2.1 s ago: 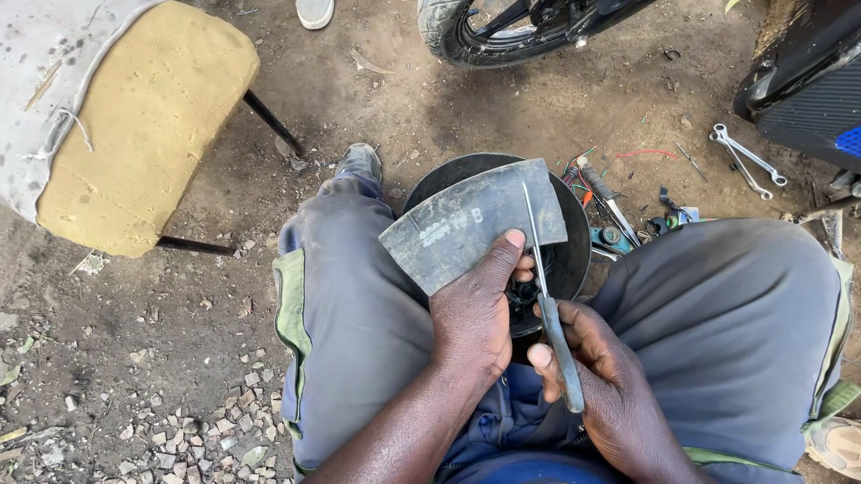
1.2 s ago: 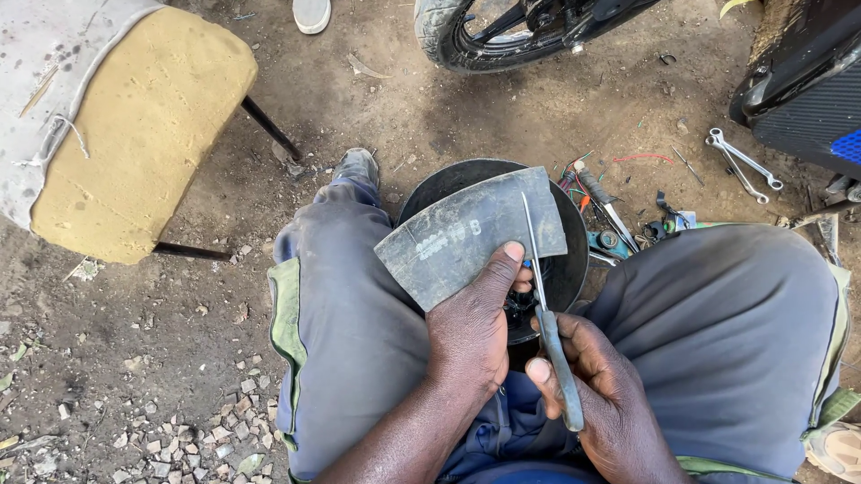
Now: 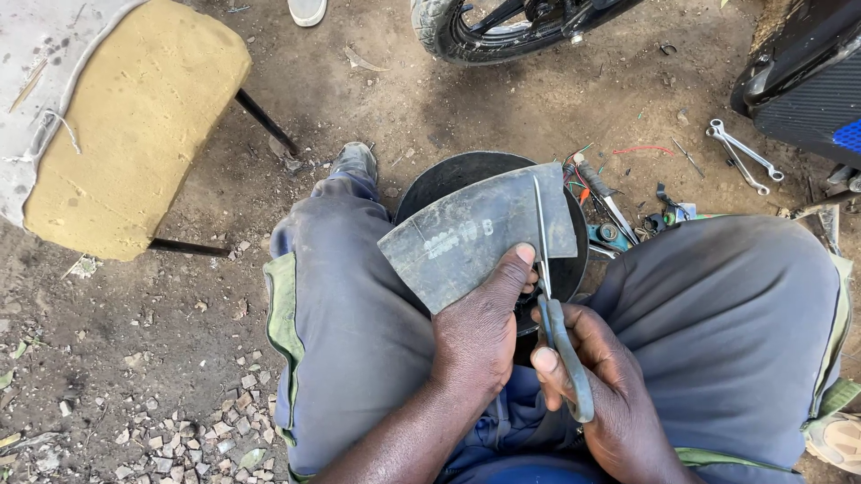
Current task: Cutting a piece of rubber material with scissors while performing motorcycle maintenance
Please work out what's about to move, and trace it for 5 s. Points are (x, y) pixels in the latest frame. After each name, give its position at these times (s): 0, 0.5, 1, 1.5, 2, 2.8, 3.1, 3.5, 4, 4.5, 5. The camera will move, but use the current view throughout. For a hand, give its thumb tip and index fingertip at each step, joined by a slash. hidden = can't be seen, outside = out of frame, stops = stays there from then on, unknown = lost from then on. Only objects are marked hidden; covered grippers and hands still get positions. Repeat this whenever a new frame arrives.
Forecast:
gray-handled scissors: (549, 297) (553, 295) (554, 293) (554, 292) (563, 287) (569, 289) (570, 290) (567, 289) (573, 289) (623, 376) (605, 342)
large gray rubber inner tube piece: (479, 233) (483, 234) (484, 235) (482, 236) (496, 234) (499, 235) (503, 235) (501, 235) (506, 236) (415, 205) (467, 239)
left hand: (521, 251)/(517, 259) (527, 253)/(525, 261) (530, 255)/(525, 263) (533, 262)/(522, 254) (543, 271)/(534, 262) (542, 278)/(534, 288) (545, 281)/(539, 283) (546, 282)/(540, 289) (549, 289)/(548, 286) (434, 203)/(445, 191) (494, 268)/(483, 239)
right hand: (542, 353)/(527, 318) (547, 349)/(530, 318) (547, 347)/(531, 318) (547, 348)/(532, 323) (553, 341)/(538, 317) (565, 345)/(535, 312) (561, 344)/(538, 317) (556, 344)/(537, 315) (561, 342)/(543, 316) (647, 449)/(607, 395) (625, 408)/(590, 372)

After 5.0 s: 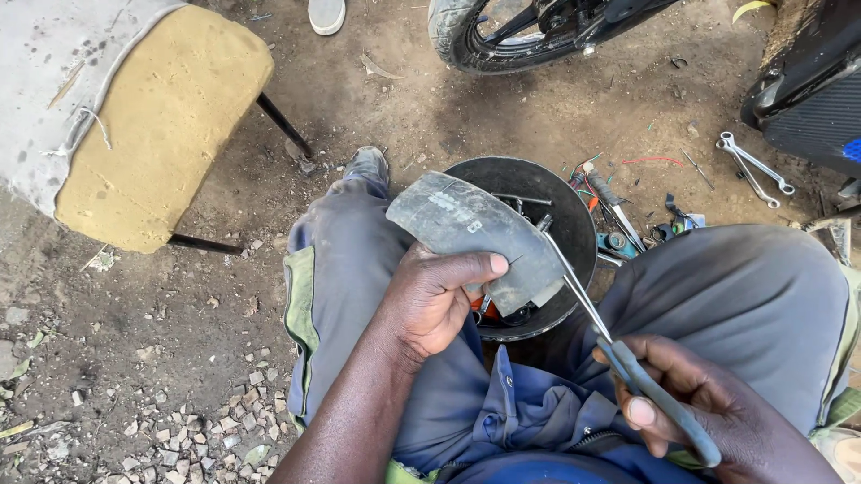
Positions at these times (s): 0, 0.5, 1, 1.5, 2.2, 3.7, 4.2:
gray-handled scissors: (608, 343) (593, 338) (592, 340) (589, 337) (587, 335) (578, 333) (578, 331)
large gray rubber inner tube piece: (476, 238) (490, 239) (486, 236) (487, 235) (489, 234) (490, 227) (493, 225)
left hand: (501, 266)/(491, 239) (525, 279)/(520, 239) (510, 275)/(514, 253) (525, 276)/(518, 255) (526, 276)/(521, 241) (521, 261)/(519, 239) (530, 271)/(525, 245)
right hand: (627, 407)/(593, 373) (607, 402)/(579, 362) (607, 403)/(575, 360) (604, 398)/(572, 359) (599, 414)/(570, 349) (586, 394)/(564, 352) (585, 395)/(561, 354)

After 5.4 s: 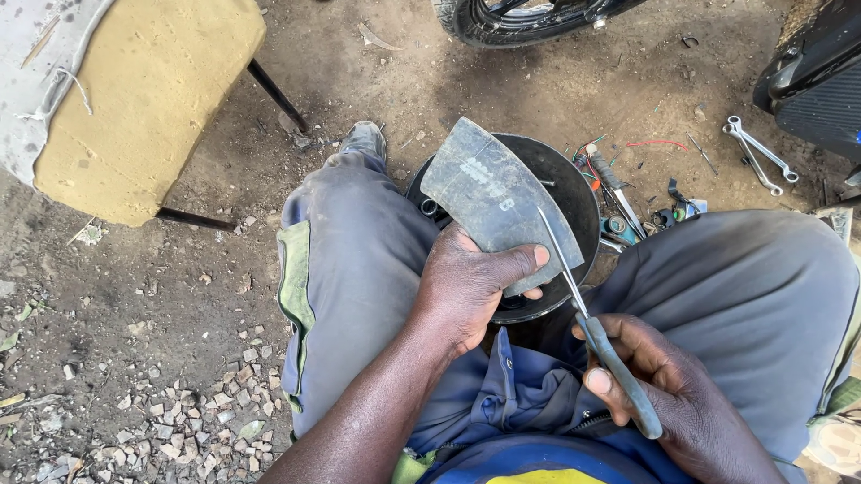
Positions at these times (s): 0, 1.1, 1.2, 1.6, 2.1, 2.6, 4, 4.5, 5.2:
gray-handled scissors: (587, 317) (581, 315) (580, 315) (589, 315) (609, 336) (632, 257) (596, 216) (614, 210) (624, 209)
large gray rubber inner tube piece: (500, 202) (515, 208) (513, 208) (512, 204) (498, 271) (512, 291) stops
small gray rubber patch: hidden hidden hidden hidden (500, 235) (502, 252) (565, 272) (561, 263) (568, 260)
left hand: (543, 254)/(534, 224) (554, 272)/(546, 249) (551, 272)/(546, 249) (536, 260)/(523, 224) (488, 239)/(494, 208) (487, 257)/(497, 211) (567, 284)/(571, 248) (558, 266)/(559, 248) (563, 268)/(556, 262)
right hand: (589, 377)/(567, 340) (583, 374)/(564, 337) (579, 374)/(563, 339) (592, 372)/(578, 351) (628, 385)/(591, 372) (585, 302)/(616, 234) (572, 266)/(560, 240) (572, 273)/(601, 220) (579, 269)/(601, 219)

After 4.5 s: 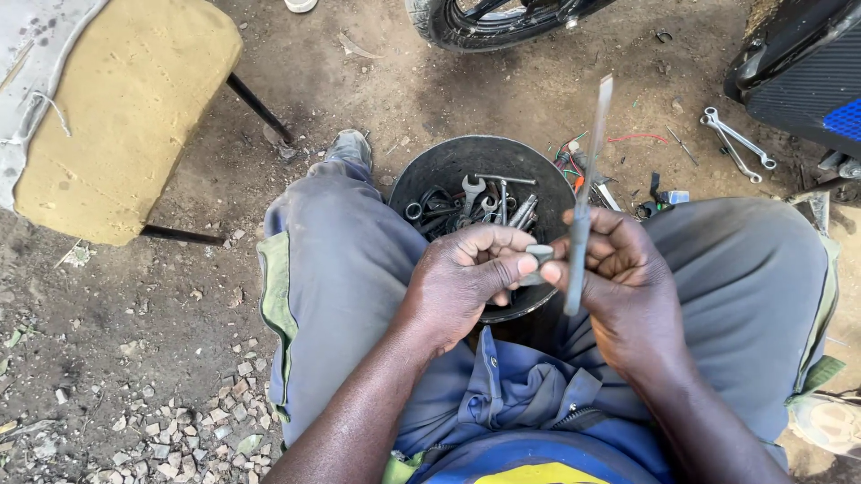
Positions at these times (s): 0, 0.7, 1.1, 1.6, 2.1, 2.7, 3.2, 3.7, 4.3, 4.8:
gray-handled scissors: (584, 208) (594, 207) (590, 208) (588, 209) (588, 208) (587, 208) (573, 227) (520, 284) (521, 285) (530, 284)
small gray rubber patch: (537, 262) (543, 259) (542, 263) (539, 264) (540, 262) (538, 258) (489, 226) (480, 222) (483, 223) (486, 231)
left hand: (533, 266)/(534, 247) (539, 268)/(532, 262) (540, 268)/(531, 266) (534, 265)/(528, 261) (531, 265)/(530, 259) (544, 270)/(534, 254) (489, 227)/(492, 224) (487, 225)/(486, 226) (491, 228)/(489, 238) (499, 231)/(498, 246)
right hand: (547, 271)/(573, 218) (554, 267)/(574, 218) (551, 268)/(571, 219) (548, 268)/(566, 221) (548, 268)/(566, 222) (552, 265)/(568, 221) (547, 285)/(551, 249) (505, 342)/(514, 294) (505, 341)/(517, 292) (514, 344)/(531, 289)

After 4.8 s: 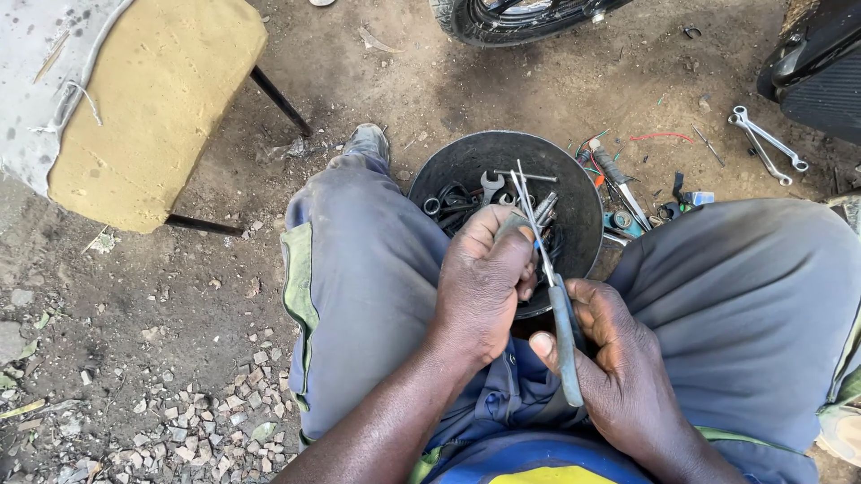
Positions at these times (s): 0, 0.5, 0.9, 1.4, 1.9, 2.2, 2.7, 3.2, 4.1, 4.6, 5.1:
gray-handled scissors: (554, 282) (605, 288) (610, 293) (615, 296) (617, 302) (616, 296) (688, 272) (663, 219) (586, 252) (603, 197) (590, 227)
small gray rubber patch: (513, 227) (561, 231) (565, 237) (571, 246) (574, 257) (577, 258) (584, 246) (593, 255) (596, 310) (587, 271) (605, 293)
left hand: (526, 228)/(524, 243) (582, 233)/(583, 244) (587, 249)/(583, 260) (583, 260)/(595, 260) (592, 270)/(600, 265) (590, 264)/(585, 268) (590, 254)/(587, 249) (594, 264)/(592, 256) (594, 311)/(597, 309) (583, 286)/(571, 287) (603, 297)/(593, 294)
right hand: (537, 342)/(556, 287) (587, 356)/(620, 297) (597, 362)/(628, 305) (602, 363)/(633, 306) (606, 377)/(643, 307) (608, 362)/(636, 313) (634, 338)/(652, 286) (603, 285)/(646, 229) (595, 304)/(587, 264) (601, 277)/(594, 220) (604, 286)/(591, 240)

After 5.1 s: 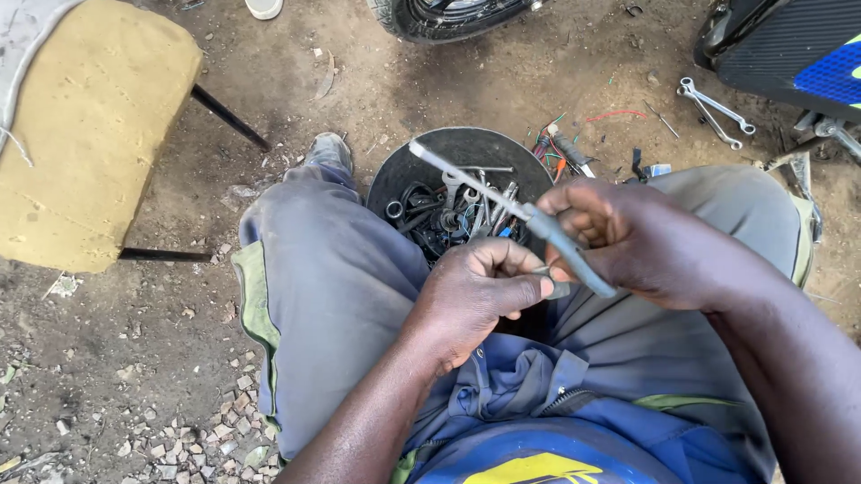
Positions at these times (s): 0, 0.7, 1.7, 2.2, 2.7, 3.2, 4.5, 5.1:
gray-handled scissors: (531, 216) (552, 252) (505, 269) stops
small gray rubber patch: (553, 280) (462, 215) (465, 210) (468, 210) (472, 211) (473, 211) (469, 215) (468, 217)
left hand: (551, 284)/(543, 281) (466, 224)/(466, 218) (469, 220)/(468, 221) (471, 220)/(470, 220) (476, 220)/(474, 221) (478, 221)/(478, 221) (478, 225)/(480, 226) (480, 227)/(482, 228)
right hand: (551, 273)/(534, 229) (535, 311)/(539, 270) (489, 332)/(513, 274) (490, 330)/(513, 276) (492, 333)/(517, 273) (493, 328)/(513, 276) (494, 334)/(508, 283) (492, 332)/(509, 275)

